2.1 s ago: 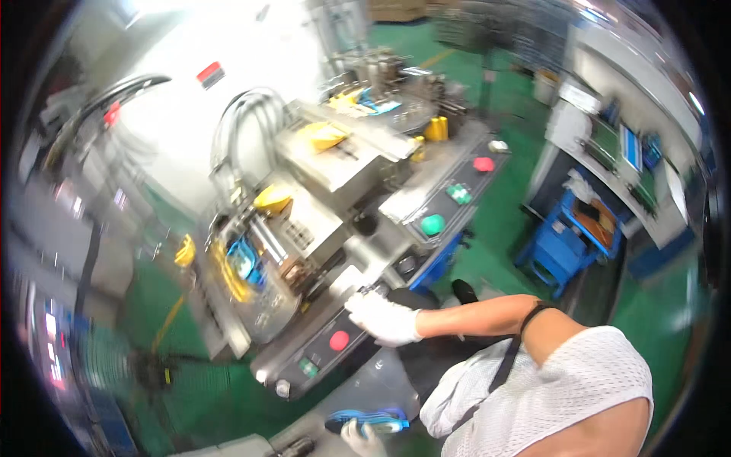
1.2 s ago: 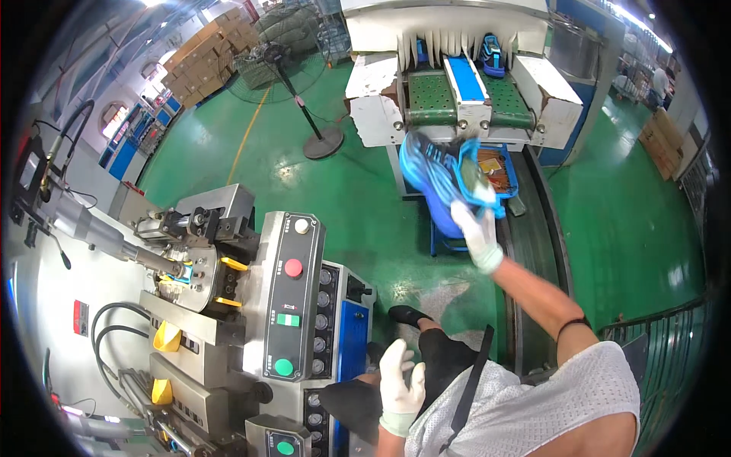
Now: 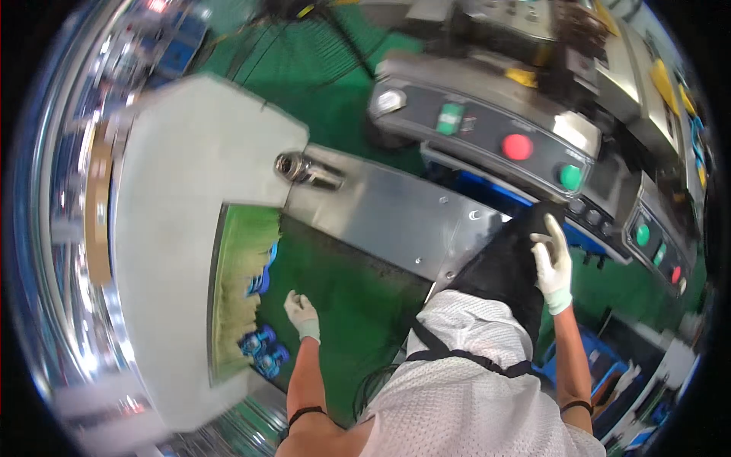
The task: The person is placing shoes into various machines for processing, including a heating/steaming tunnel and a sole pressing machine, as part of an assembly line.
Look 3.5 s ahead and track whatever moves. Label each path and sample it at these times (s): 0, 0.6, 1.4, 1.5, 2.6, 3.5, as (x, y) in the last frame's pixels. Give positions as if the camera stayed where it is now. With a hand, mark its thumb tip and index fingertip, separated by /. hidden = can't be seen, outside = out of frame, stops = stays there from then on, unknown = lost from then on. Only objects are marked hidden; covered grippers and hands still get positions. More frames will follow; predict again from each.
blue and black sneaker: (691, 123) (691, 123) (691, 123) (691, 123) (662, 122) (555, 256)
blue and black sneaker: (272, 361) (278, 359) (494, 266) (517, 264) (648, 317) (688, 152)
left hand: (303, 297)/(292, 291) (260, 364)/(262, 374) (424, 256)/(427, 251) (455, 253)/(460, 248) (670, 102)/(672, 101) (516, 267)/(547, 265)
right hand: (539, 246)/(549, 218) (529, 228)/(533, 201) (460, 286)/(471, 251) (472, 281)/(486, 249) (606, 347)/(594, 318) (691, 158)/(691, 165)

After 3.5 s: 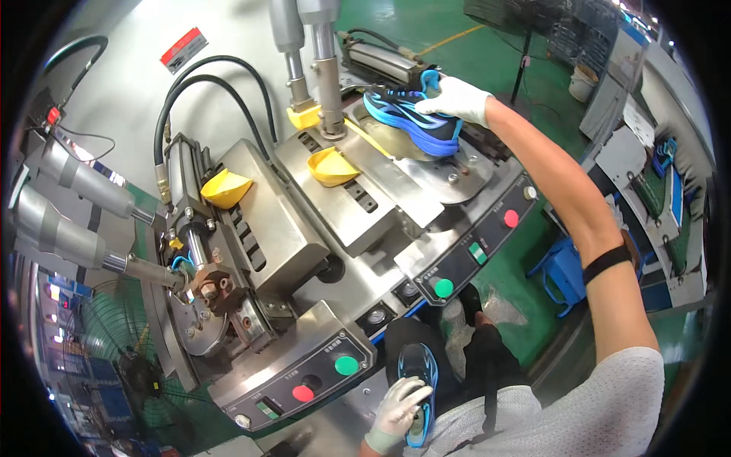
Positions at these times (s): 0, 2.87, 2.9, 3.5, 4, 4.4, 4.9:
blue and black sneaker: (183, 270) (183, 270) (183, 270) (183, 270) (183, 270) (183, 270) (211, 287)
blue and black sneaker: (413, 117) hidden hidden hidden (388, 91) stops
blue and black sneaker: hidden outside outside outside outside (433, 386) (462, 354)
left hand: (416, 407)/(428, 386) outside outside outside outside (215, 302)/(189, 288) (200, 274)/(176, 272)
right hand: (420, 115)/(430, 112) (488, 318)/(486, 297) (484, 319)/(481, 297) (471, 323)/(460, 307) (385, 440)/(366, 434) (482, 402)/(440, 360) (499, 391)/(473, 346)

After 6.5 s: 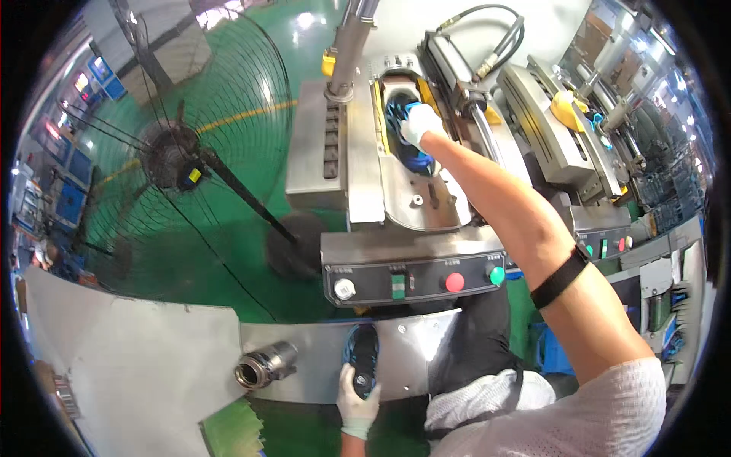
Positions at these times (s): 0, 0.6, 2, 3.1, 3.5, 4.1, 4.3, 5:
blue and black sneaker: (362, 358) (379, 368) (668, 305) hidden hidden (676, 294) stops
blue and black sneaker: (601, 129) (601, 129) (601, 129) (601, 129) (601, 129) (601, 129) (601, 129) (554, 140)
blue and black sneaker: (409, 133) (467, 101) stops
blue and black sneaker: outside outside outside outside outside (513, 378) (566, 313) (636, 286)
left hand: (380, 388)/(351, 370) (374, 375)/(362, 365) (513, 368)/(516, 350) outside outside (447, 393)/(446, 387) (564, 347)/(574, 328) (559, 124)/(552, 112)
right hand: (406, 128)/(411, 127) (460, 290)/(465, 256) (664, 300)/(659, 312) (524, 304)/(522, 285) (523, 295)/(517, 275) (485, 387)/(484, 366) (536, 353)/(542, 328) (599, 344)/(576, 329)

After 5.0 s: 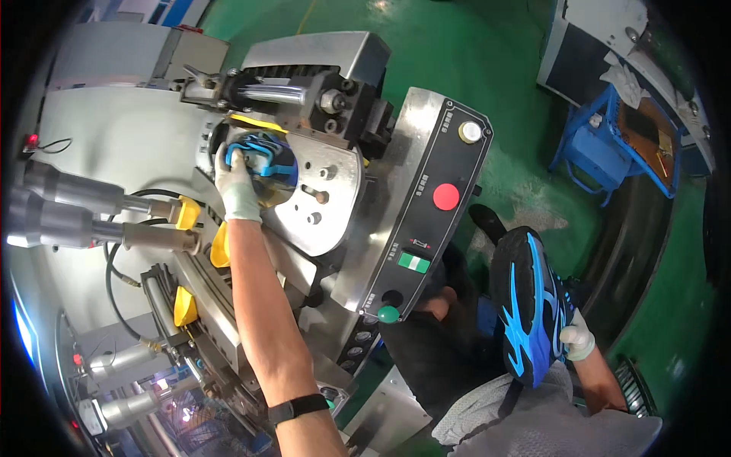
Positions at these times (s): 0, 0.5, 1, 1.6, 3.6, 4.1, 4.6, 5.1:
blue and black sneaker: (258, 159) (215, 222) (414, 413) (418, 405) hidden hidden hidden hidden
blue and black sneaker: (530, 305) (506, 290) (227, 161) (243, 177) hidden hidden hidden (184, 193)
blue and black sneaker: hidden hidden hidden hidden hidden outside (437, 456) outside
left hand: (234, 151)/(224, 145) (169, 248)/(158, 229) (411, 413)/(416, 395) (416, 407)/(415, 388) (434, 392)/(423, 382) outside (443, 454)/outside outside/(345, 445)
right hand: (563, 336)/(535, 289) (541, 318)/(524, 266) (227, 158)/(250, 126) (261, 181)/(263, 147) (644, 163)/(642, 166) (481, 278)/(470, 253) (481, 306)/(476, 281) (365, 427)/(368, 436)

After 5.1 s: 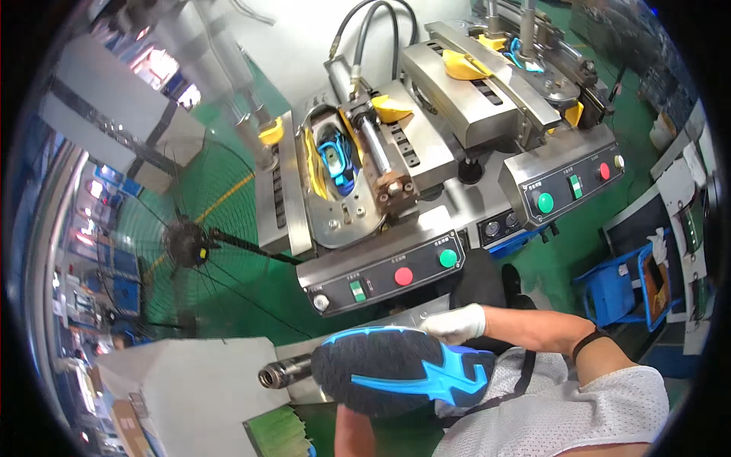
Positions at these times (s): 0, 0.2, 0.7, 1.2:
blue and black sneaker: (335, 160) (335, 160) (304, 178) (303, 289)
blue and black sneaker: (402, 370) (434, 309) (546, 275) (498, 237)
left hand: (392, 365)/(375, 331) (376, 252)/(361, 208) (321, 151)/(300, 143) (278, 286)/(254, 265)
right hand: (430, 314)/(414, 332) (489, 313)/(441, 299) (572, 302)/(545, 273) (525, 275)/(514, 241)

